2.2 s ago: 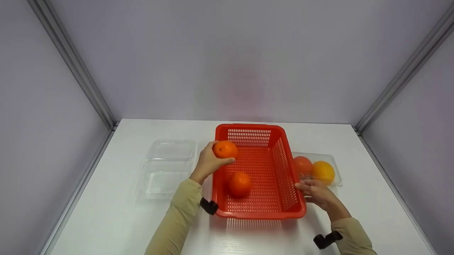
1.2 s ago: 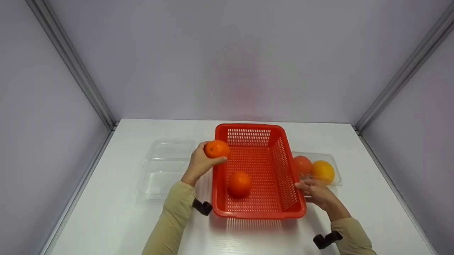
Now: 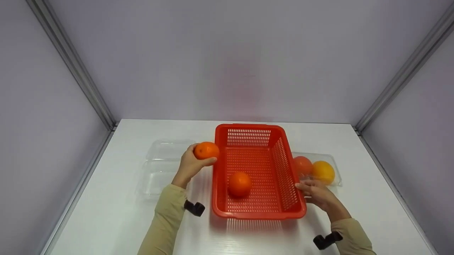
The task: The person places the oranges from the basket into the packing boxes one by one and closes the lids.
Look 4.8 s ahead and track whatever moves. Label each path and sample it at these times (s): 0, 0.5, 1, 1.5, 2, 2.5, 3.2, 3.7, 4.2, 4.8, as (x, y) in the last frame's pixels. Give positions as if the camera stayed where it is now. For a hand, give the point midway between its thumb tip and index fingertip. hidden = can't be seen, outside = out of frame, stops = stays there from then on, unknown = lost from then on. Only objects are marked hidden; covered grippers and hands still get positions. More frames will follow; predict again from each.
orange: (206, 152) (204, 154) (200, 156) (195, 156) (193, 158) (190, 159) (183, 161) (180, 164) (175, 167) (171, 169)
left hand: (208, 149) (206, 152) (202, 153) (198, 153) (195, 155) (193, 156) (185, 158) (181, 161) (177, 164) (172, 166)

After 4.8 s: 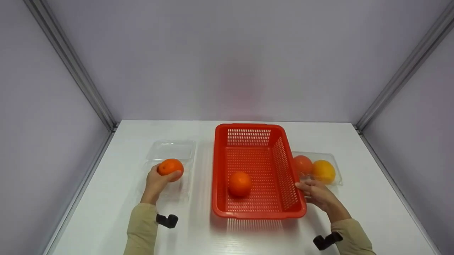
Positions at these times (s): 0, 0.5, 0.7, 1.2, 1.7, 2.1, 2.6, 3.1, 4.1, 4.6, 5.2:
orange: (171, 169) (167, 171) (165, 171) (162, 174) (161, 175) stops
left hand: (173, 166) (168, 169) (167, 169) (163, 171) (161, 173) (161, 173) (160, 173) (161, 173) (159, 167) stops

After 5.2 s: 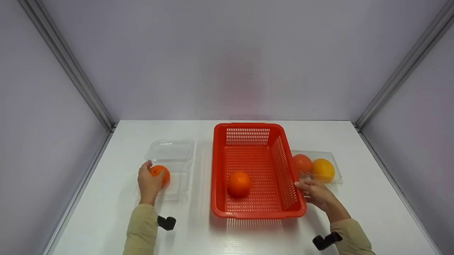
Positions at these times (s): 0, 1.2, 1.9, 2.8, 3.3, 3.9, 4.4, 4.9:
left hand: (158, 165) (163, 162) (167, 163) (174, 162) (176, 162) (180, 161) (182, 160) (184, 159)

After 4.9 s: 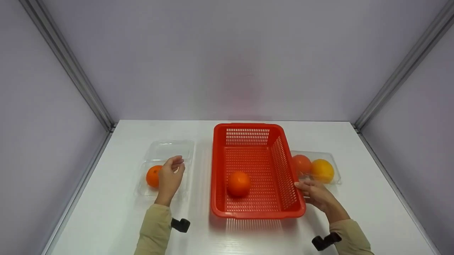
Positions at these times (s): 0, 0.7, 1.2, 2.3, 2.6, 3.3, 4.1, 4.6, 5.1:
left hand: (184, 159) (190, 157) (193, 155) (200, 151) (202, 150) (205, 148) (214, 146) (223, 147) (229, 151)

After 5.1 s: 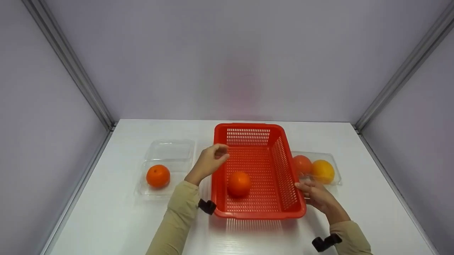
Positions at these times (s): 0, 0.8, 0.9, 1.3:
left hand: (230, 151) (240, 155) stops

